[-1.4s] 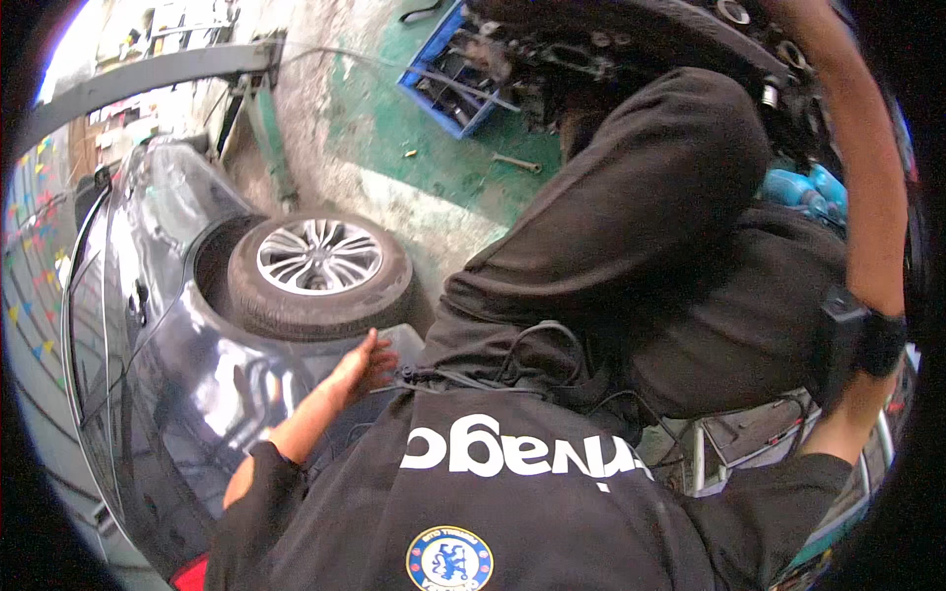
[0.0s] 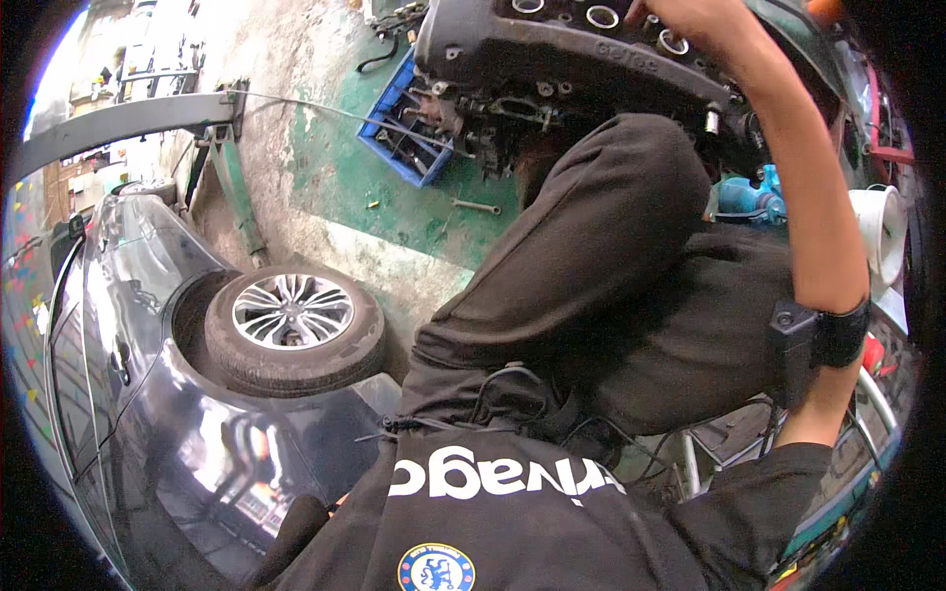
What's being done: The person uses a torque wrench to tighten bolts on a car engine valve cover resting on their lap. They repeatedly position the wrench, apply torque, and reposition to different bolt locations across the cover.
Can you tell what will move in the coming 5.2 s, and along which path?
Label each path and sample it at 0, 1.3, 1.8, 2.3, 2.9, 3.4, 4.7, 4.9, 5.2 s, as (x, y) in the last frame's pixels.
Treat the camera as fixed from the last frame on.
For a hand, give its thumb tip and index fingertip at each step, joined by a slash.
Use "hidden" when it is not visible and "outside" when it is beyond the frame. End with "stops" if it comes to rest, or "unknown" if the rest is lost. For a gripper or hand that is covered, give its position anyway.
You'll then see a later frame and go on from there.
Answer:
left hand: (372, 418)/(391, 429) (363, 196)/(378, 174) (531, 80)/(517, 44) (315, 21)/(308, 6) outside outside outside outside outside
right hand: outside outside outside outside outside outside outside outside (396, 1)/(399, 7)

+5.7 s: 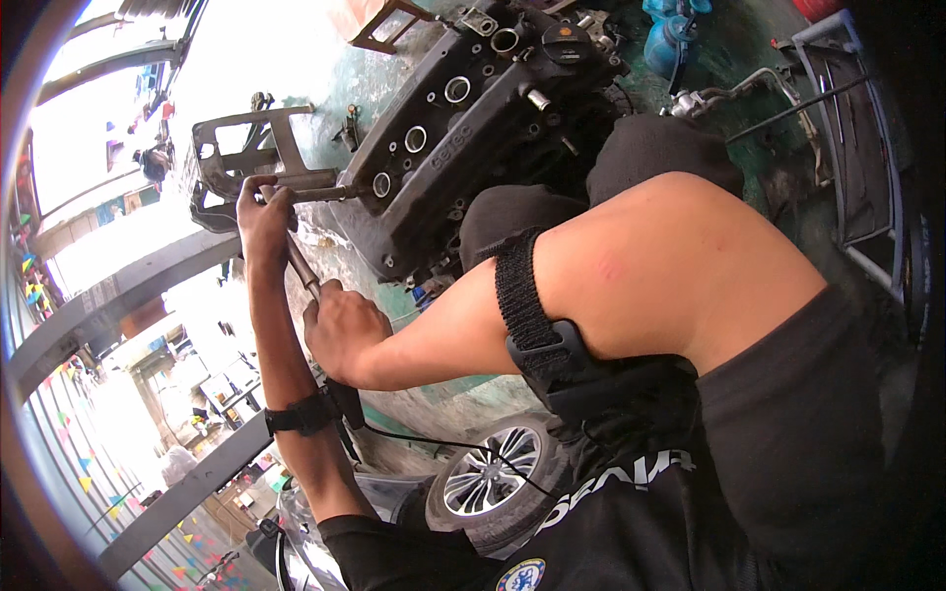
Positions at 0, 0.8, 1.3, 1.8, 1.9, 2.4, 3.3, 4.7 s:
long metal torque wrench with socket extension: (299, 262) (301, 277) (299, 273) (306, 259) (303, 255) (282, 179) (326, 10) outside
left hand: (287, 190)/(278, 179) (292, 192)/(286, 184) (293, 195)/(288, 184) (271, 205)/(285, 188) (323, 201)/(308, 187) (345, 189)/(325, 179) (199, 176)/(188, 169) (393, 162)/(382, 158)
right hand: (310, 306)/(329, 307) (303, 327)/(327, 346) (303, 341)/(333, 358) (330, 322)/(352, 325) (334, 316)/(352, 314) (315, 221)/(326, 215) outside/(248, 15) outside

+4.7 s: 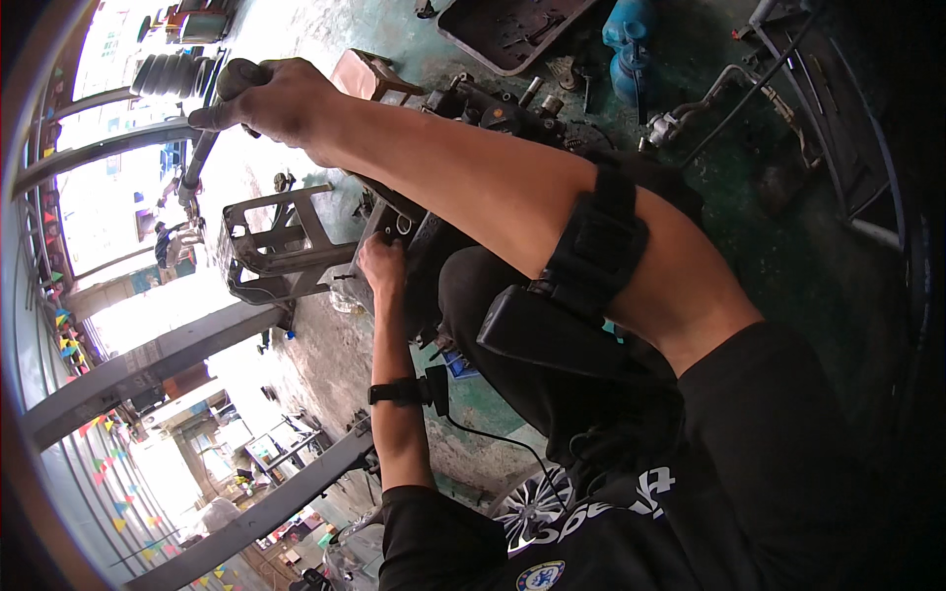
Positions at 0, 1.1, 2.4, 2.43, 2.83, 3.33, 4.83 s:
long metal torque wrench with socket extension: (259, 100) (253, 107) (258, 121) (259, 121) (261, 122) (264, 117) (358, 156)
left hand: (396, 239)/(387, 236) (381, 234)/(378, 230) (381, 237)/(375, 228) (381, 238)/(375, 228) (381, 239)/(378, 229) (378, 231)/(372, 225) (394, 228)/(390, 215)
right hand: (199, 128)/(227, 116) (206, 141)/(235, 121) (234, 155)/(259, 129) (235, 155)/(260, 129) (242, 155)/(263, 131) (245, 153)/(269, 126) (266, 145)/(294, 130)

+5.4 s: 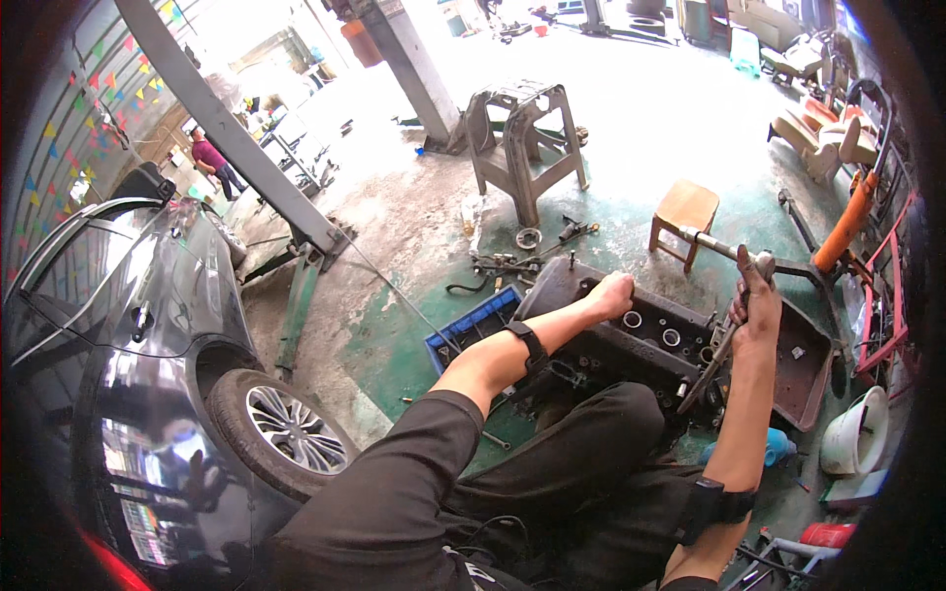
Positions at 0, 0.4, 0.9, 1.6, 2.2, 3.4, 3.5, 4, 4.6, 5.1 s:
long metal torque wrench with socket extension: (732, 328) (732, 328) (724, 338) (709, 331) (705, 333) (703, 314) stops
right hand: (743, 248)/(750, 275) (737, 253)/(745, 271) (722, 249)/(733, 270) (708, 244)/(715, 253) (702, 244)/(708, 253) (691, 248)/(699, 258) stops

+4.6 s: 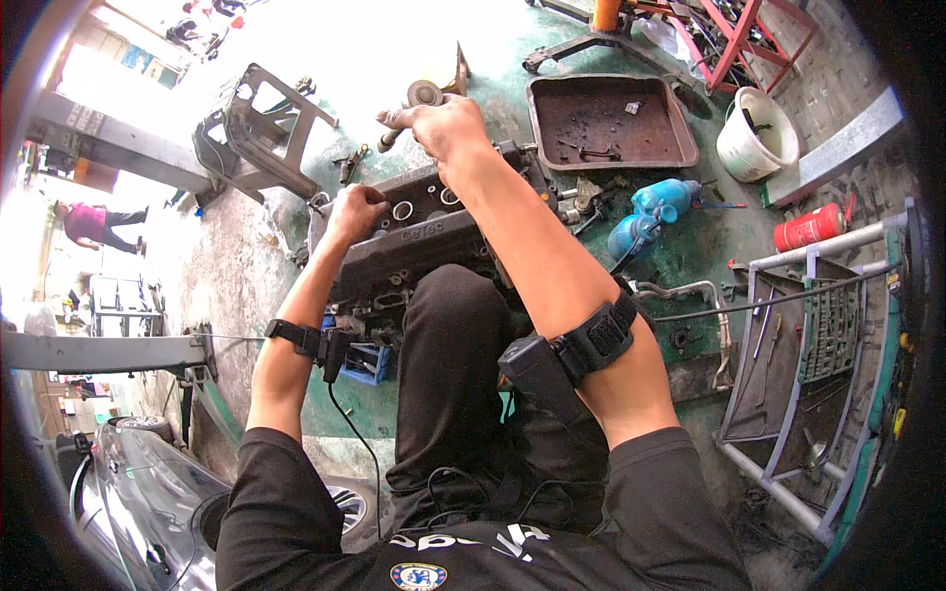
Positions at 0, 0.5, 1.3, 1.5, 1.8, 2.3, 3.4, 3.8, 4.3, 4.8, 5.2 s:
long metal torque wrench with socket extension: (449, 163) (450, 164) (459, 179) (458, 180) (451, 182) (462, 178) (475, 166) (457, 173) (440, 204) (434, 192) (453, 182)
right hand: (382, 120)/(403, 121) (383, 123)/(406, 119) (384, 130)/(402, 123) (385, 127)/(403, 121) (380, 120)/(402, 118) (392, 115)/(415, 115) (415, 141)/(439, 142) (411, 163)/(455, 150) (395, 205)/(436, 187) (393, 191)/(431, 168) (407, 166)/(442, 164)

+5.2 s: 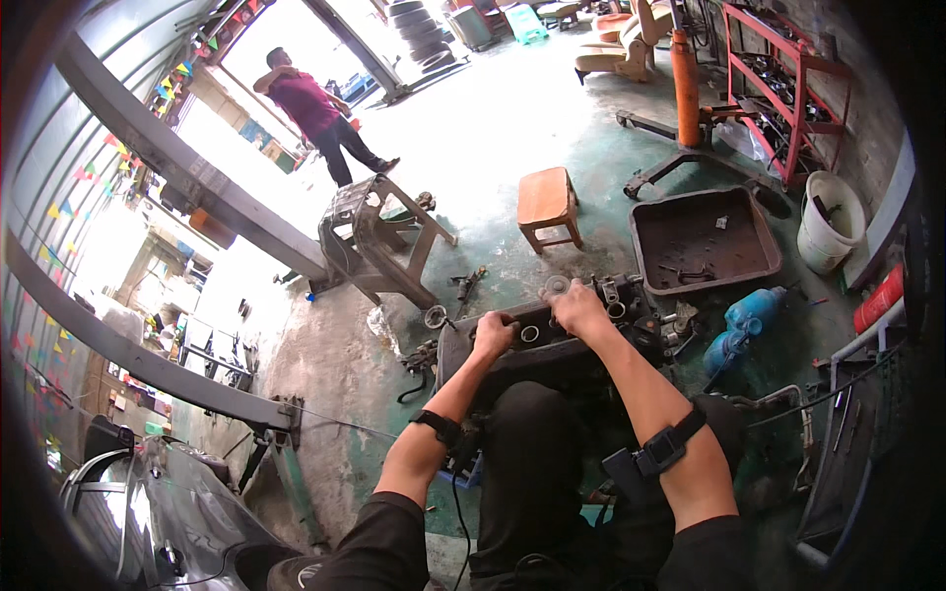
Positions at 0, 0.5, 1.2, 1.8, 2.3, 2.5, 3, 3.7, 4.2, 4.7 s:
long metal torque wrench with socket extension: (573, 310) (580, 305) (570, 316) (561, 333) (582, 324) (570, 345) (496, 340) (491, 348) (486, 347) (453, 357)
left hand: (516, 324)/(513, 321) (511, 320)/(503, 320) (452, 442)/(451, 436) (496, 338)/(493, 330) (468, 347)/(461, 336) (466, 349)/(460, 339) (469, 353)/(465, 342) (470, 353)/(466, 343) (467, 349)/(462, 339) (461, 367)/(459, 349)
right hand: (537, 295)/(564, 294) (535, 302)/(555, 294) (533, 312)/(556, 290) (522, 324)/(554, 303) (531, 306)/(560, 293) (509, 299)/(518, 301) (449, 291)/(454, 298) (444, 295)/(446, 301) (446, 294)/(447, 295) (433, 291)/(431, 293)

